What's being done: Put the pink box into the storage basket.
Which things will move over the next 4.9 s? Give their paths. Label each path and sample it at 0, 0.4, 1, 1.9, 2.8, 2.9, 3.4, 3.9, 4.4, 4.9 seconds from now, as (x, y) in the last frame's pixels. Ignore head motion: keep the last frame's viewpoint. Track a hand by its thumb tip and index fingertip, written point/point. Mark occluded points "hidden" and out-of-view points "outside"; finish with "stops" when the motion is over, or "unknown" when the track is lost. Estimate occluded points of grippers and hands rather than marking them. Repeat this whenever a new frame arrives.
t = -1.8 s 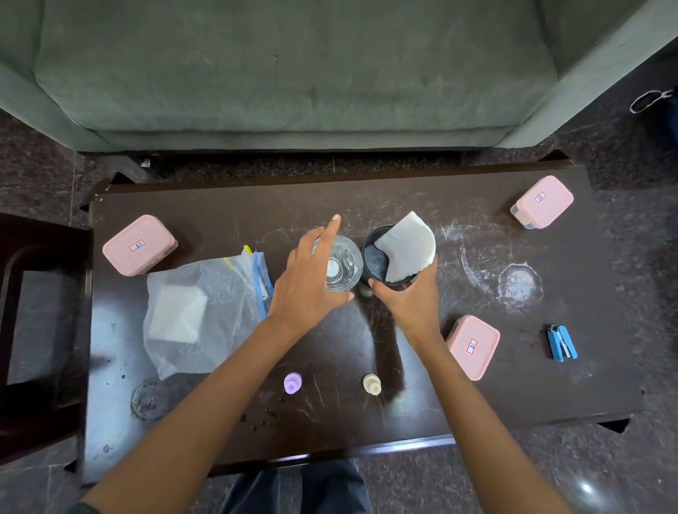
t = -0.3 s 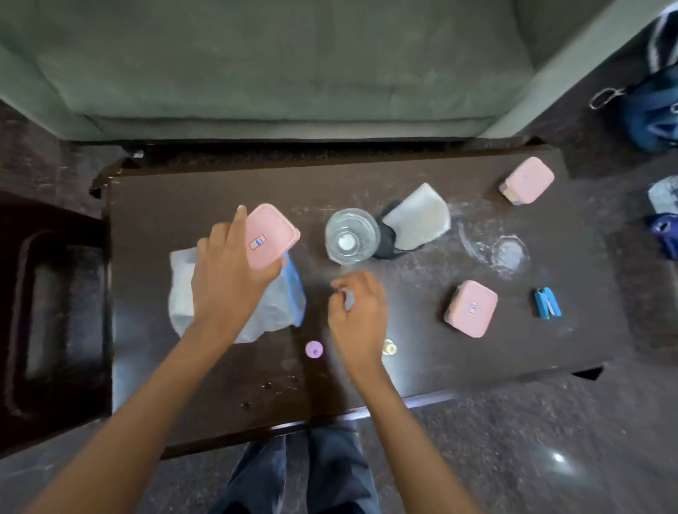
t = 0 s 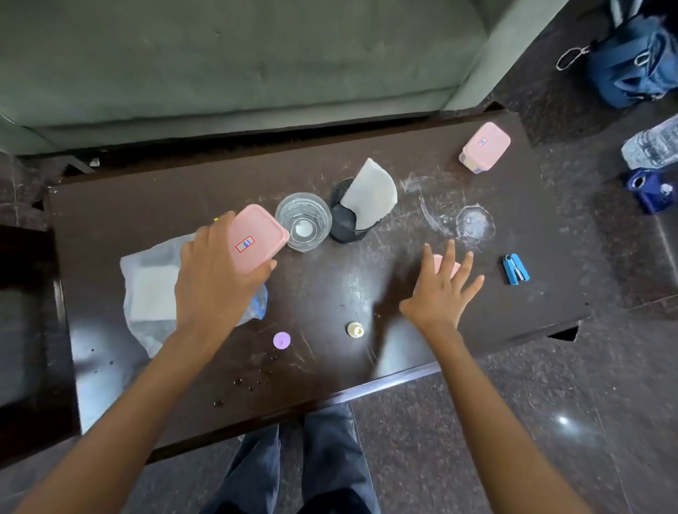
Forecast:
pink lidded box: (252, 240) (230, 237) outside outside outside stops
pink lidded box: (439, 272) (410, 281) outside outside outside outside outside stops
left hand: (271, 261)/(235, 223) (249, 260)/(209, 227) outside outside outside outside outside (287, 254)/(302, 245) (379, 251)/(399, 243) (381, 255)/(401, 245)
right hand: (410, 305)/(430, 251) (393, 306)/(421, 250) outside outside outside outside outside (325, 222)/(311, 219) (470, 185)/(483, 162) (458, 165)/(498, 127)

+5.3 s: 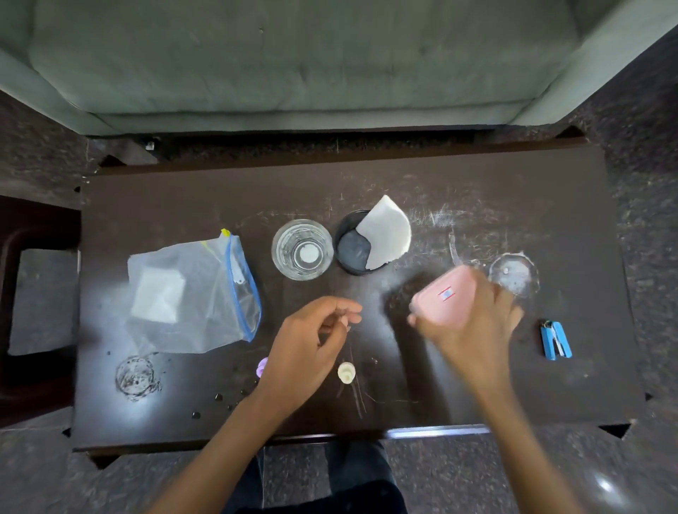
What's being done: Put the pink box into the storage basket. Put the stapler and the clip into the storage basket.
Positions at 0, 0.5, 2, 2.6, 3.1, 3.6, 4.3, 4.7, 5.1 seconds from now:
pink lidded box: (446, 297) (53, 271) outside outside stops
small blue stapler: (555, 339) (555, 339) (555, 339) (555, 339) (555, 339) (513, 337) (337, 375) (319, 383) (254, 361)
metal clip with yellow tips: (232, 254) (232, 254) (232, 254) (232, 254) (232, 254) (232, 254) (232, 254) (232, 256) (177, 216)
left hand: (343, 319)/(361, 309) outside outside outside (343, 326)/(369, 319) (356, 317)/(387, 323) (212, 223)/(200, 229) (230, 237)/(198, 229) (177, 201)/(157, 199)
right hand: (405, 318)/(467, 273) (2, 315)/(89, 214) outside (31, 236)/(45, 227) (483, 342)/(494, 319) (516, 357)/(518, 327) (327, 382)/(324, 347) (307, 393)/(303, 358) (234, 372)/(235, 335)

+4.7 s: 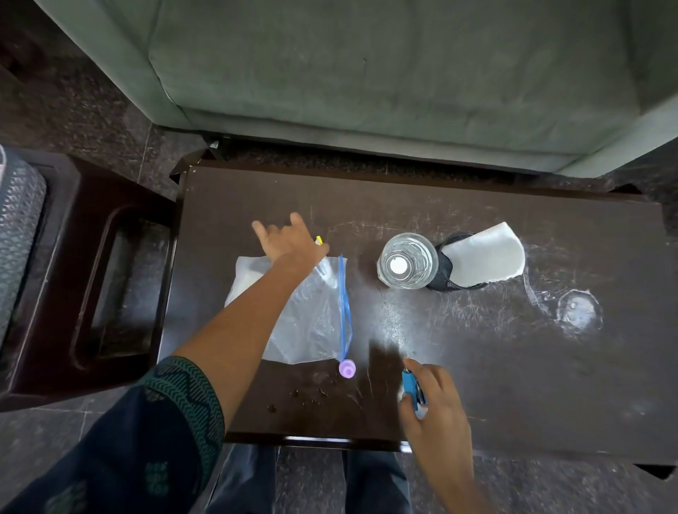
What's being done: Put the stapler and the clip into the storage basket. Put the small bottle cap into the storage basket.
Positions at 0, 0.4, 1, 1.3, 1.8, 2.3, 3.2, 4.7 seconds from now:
small blue stapler: (412, 388) (378, 356) outside outside outside outside outside hidden
metal clip with yellow tips: (322, 258) (293, 214) outside outside outside outside hidden hidden
left hand: (325, 240)/(294, 228) (297, 201)/(276, 196) outside outside outside outside outside (336, 397)/(345, 385)
right hand: (402, 396)/(401, 361) (366, 364)/(363, 330) outside outside outside outside outside (409, 396)/(427, 369)

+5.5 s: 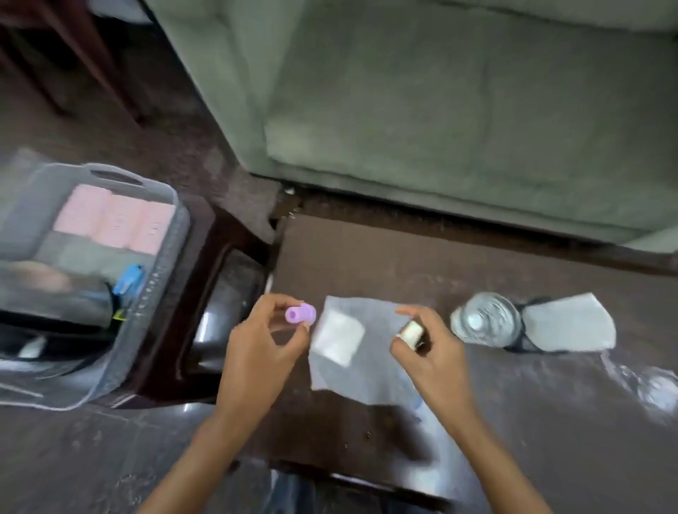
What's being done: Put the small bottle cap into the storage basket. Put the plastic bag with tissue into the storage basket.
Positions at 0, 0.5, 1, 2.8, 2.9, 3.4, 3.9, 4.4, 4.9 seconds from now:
small purple-capped bottle: (300, 314) (111, 244) (102, 241) (65, 213) stops
small cream-capped bottle: (411, 334) (133, 188) (49, 180) (72, 197) stops
zip plastic bag with tissue: (363, 350) (363, 350) (363, 350) (363, 350) (363, 350) (363, 350) (374, 358) (357, 346) (376, 337)
left hand: (305, 326)/(304, 313) (84, 235)/(72, 234) (72, 235)/(45, 231) (91, 232)/(63, 241) (95, 218)/(55, 221) (318, 261)/(324, 229) (361, 321)/(364, 296) (332, 317)/(334, 325) (334, 330)/(334, 300)
right hand: (393, 343)/(392, 316) (134, 210)/(118, 190) (44, 177)/(55, 173) (49, 197)/(52, 190) (70, 182)/(67, 178) (372, 257)/(359, 253) (441, 405)/(434, 395) (409, 395)/(417, 378) (447, 344)/(444, 313)

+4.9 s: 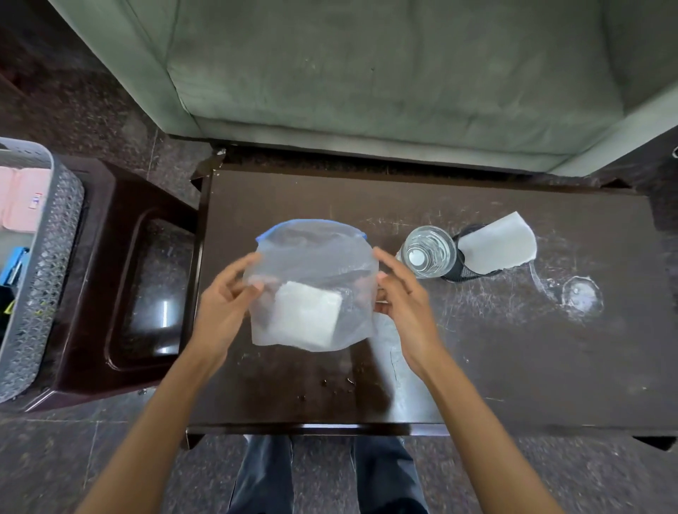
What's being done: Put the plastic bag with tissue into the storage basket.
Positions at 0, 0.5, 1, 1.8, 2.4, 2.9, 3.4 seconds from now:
zip plastic bag with tissue: (312, 285) (336, 292) (348, 292) (278, 285) outside outside outside
left hand: (264, 284)/(258, 252) (297, 298)/(292, 288) (334, 278)/(321, 266) (244, 285)/(242, 223) outside outside outside
right hand: (379, 277)/(373, 247) (399, 292)/(393, 291) (406, 258)/(407, 262) (277, 278)/(257, 251) outside outside outside

